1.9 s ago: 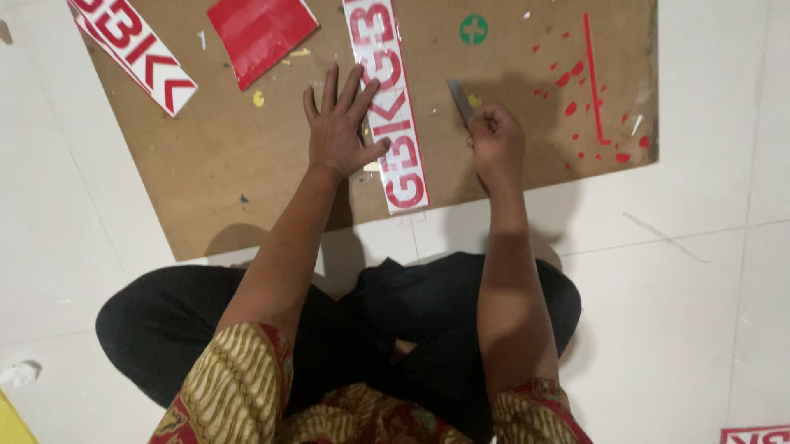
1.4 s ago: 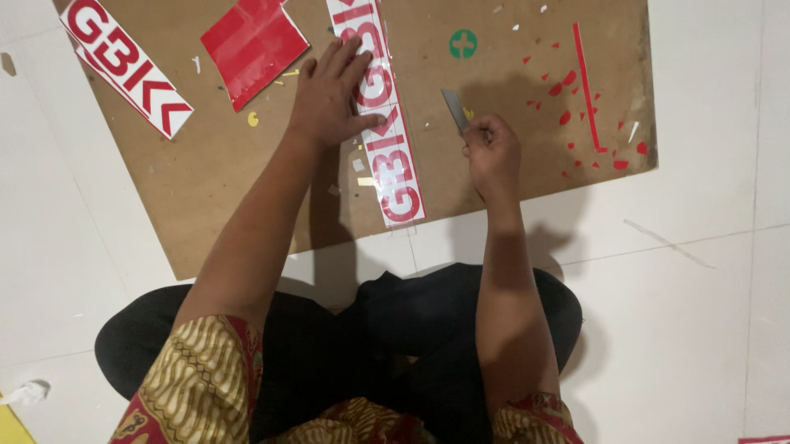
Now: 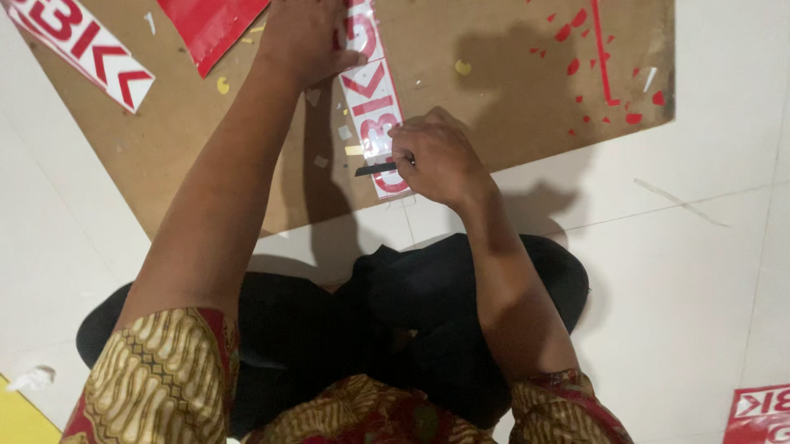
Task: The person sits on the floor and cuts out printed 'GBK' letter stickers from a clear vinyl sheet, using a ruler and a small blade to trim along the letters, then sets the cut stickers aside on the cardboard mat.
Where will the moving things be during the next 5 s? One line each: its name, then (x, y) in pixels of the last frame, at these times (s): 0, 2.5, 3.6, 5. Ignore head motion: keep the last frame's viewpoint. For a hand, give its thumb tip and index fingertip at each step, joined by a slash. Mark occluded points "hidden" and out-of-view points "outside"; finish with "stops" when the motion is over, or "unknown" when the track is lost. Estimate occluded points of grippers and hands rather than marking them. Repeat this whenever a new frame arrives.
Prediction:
clear plastic ruler: (369, 86) (366, 77) (359, 70) (365, 76)
left hand: (362, 62)/(340, 20) (353, 38)/outside (343, 44)/outside (348, 38)/(324, 3)

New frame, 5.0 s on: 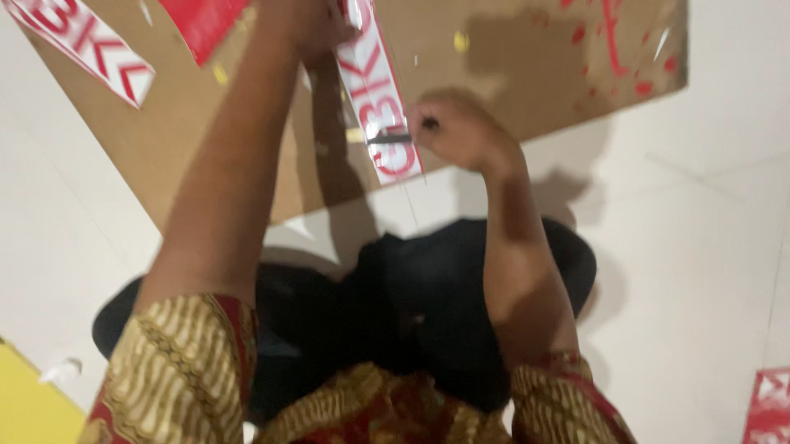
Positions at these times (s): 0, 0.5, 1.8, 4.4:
small metal cutter blade: (393, 139) outside outside hidden
clear plastic ruler: (373, 68) (355, 46) (354, 49) hidden
left hand: (357, 35)/(336, 6) (339, 27)/outside outside unknown
right hand: (416, 134)/(417, 134) outside outside (389, 115)/(375, 100)

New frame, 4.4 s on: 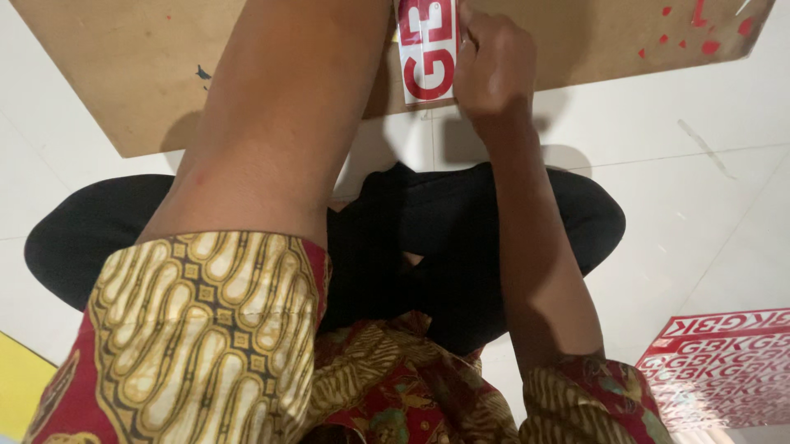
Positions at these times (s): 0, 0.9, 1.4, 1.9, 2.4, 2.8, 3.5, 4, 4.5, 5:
long GBKGBK sticker strip: (426, 31) (426, 31) (426, 31) (426, 31) (426, 31) (427, 61) outside outside outside outside
small metal cutter blade: hidden (467, 116) (498, 125) (536, 55) (538, 42) stops
thin red vinyl offcut strip: hidden hidden hidden hidden outside outside outside outside outside (769, 20)
right hand: (475, 43)/(462, 20) (474, 141)/(467, 111) (522, 150)/(513, 131) (561, 94)/(567, 75) (456, 115)/(456, 76) (490, 86)/(494, 66) (497, 75)/(500, 59) outside outside (534, 75)/(550, 82)

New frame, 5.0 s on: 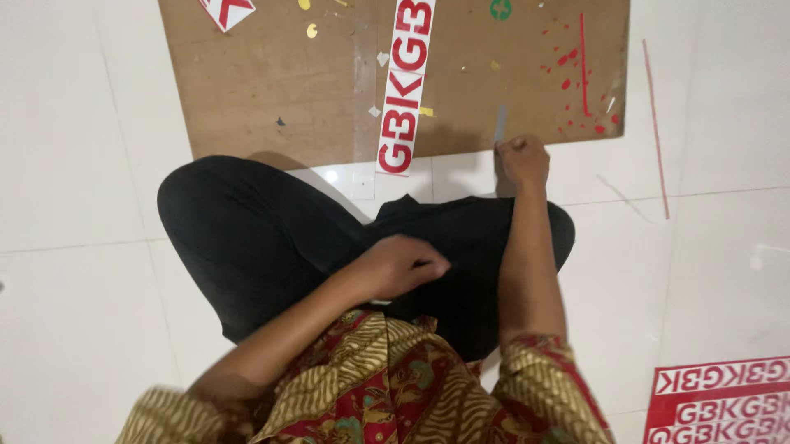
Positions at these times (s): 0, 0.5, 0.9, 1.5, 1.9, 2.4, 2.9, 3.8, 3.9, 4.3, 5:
long GBKGBK sticker strip: (406, 72) (406, 72) (406, 72) (405, 66) (401, 64) (447, 106) (447, 107) outside outside outside outside
small metal cutter blade: (500, 127) (505, 127) (500, 124) (506, 100) (505, 90) (531, 87) (526, 87) (525, 78) (526, 75) (530, 77) (532, 82)
short GBK sticker: (226, 10) (226, 10) (226, 10) (226, 10) (226, 10) (226, 10) (226, 10) (226, 10) (226, 10) (226, 10) outside
left hand: (436, 270)/(437, 266) (389, 262)/(393, 254) (388, 251)/(390, 243) (420, 172)/(413, 118) (421, 86)/(409, 33) (443, 150)/(433, 105) (419, 162)/(414, 137) unknown
right hand: (502, 141)/(513, 148) (497, 143)/(511, 140) (498, 135)/(512, 127) (504, 117)/(507, 128) (501, 107)/(502, 111) (519, 99)/(519, 102) (515, 102)/(517, 107) (512, 88)/(514, 89) (512, 87)/(514, 86) (517, 87)/(517, 89) (516, 91)/(519, 97)

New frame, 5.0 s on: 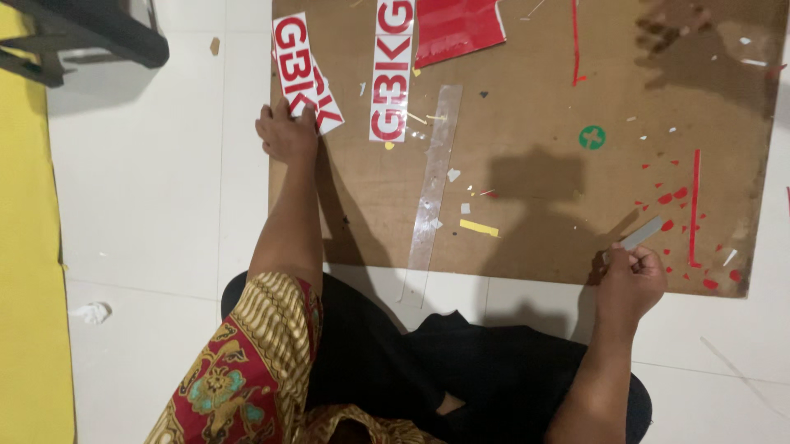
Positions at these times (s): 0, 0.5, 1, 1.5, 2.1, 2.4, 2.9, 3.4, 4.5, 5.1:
small metal cutter blade: (639, 236) (643, 235) (650, 245) (650, 246) (566, 224) (520, 211) (531, 204) (540, 200) (535, 202) (534, 201)
clear plastic ruler: (431, 191) (431, 191) (431, 191) (431, 191) (425, 184) (427, 180) (448, 183) (487, 207) (483, 217) (483, 220)
short GBK sticker: (298, 74) (273, 71) (292, 23) (553, 201) (555, 210) (549, 196) (543, 195) (552, 201) (568, 206) (577, 211)
left hand: (313, 106)/(284, 97) (289, 99)/(247, 97) (260, 7)/(262, 10) (514, 226)/(504, 216) (447, 250)/(420, 204) (449, 251)/(419, 211) (445, 211)/(445, 206) (501, 221)/(491, 204) (503, 215)/(518, 161) (502, 215)/(520, 163)
right hand: (617, 247)/(620, 254) (619, 246)/(623, 251) (622, 258)/(624, 261) (622, 258)/(621, 264) (554, 242)/(562, 243) (520, 229)/(535, 210) (528, 223)/(541, 206) (536, 219)/(550, 197) stops

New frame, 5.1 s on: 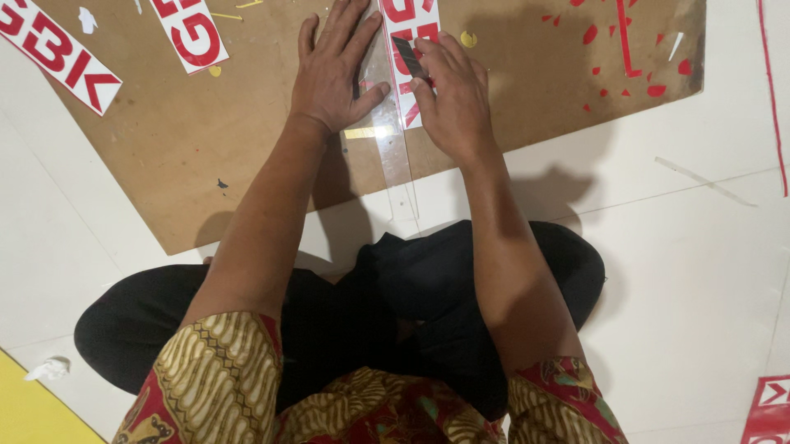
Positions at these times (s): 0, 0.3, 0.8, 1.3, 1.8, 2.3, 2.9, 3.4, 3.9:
small metal cutter blade: (409, 58) (413, 56) (412, 55) (418, 50) (419, 10) outside outside stops
short GBK sticker: (413, 49) (411, 62) (408, 67) (371, 79) (303, 6) stops
left hand: (386, 91)/(376, 14) (379, 104)/(373, 21) (383, 101)/(371, 26) (389, 87)/(379, 41) (385, 90)/(380, 3) stops
right hand: (417, 82)/(421, 44) (419, 82)/(421, 46) (419, 83)/(423, 46) (420, 79)/(425, 45) (422, 41)/(423, 15) (401, 13)/outside (392, 12)/outside (391, 13)/outside (387, 16)/outside

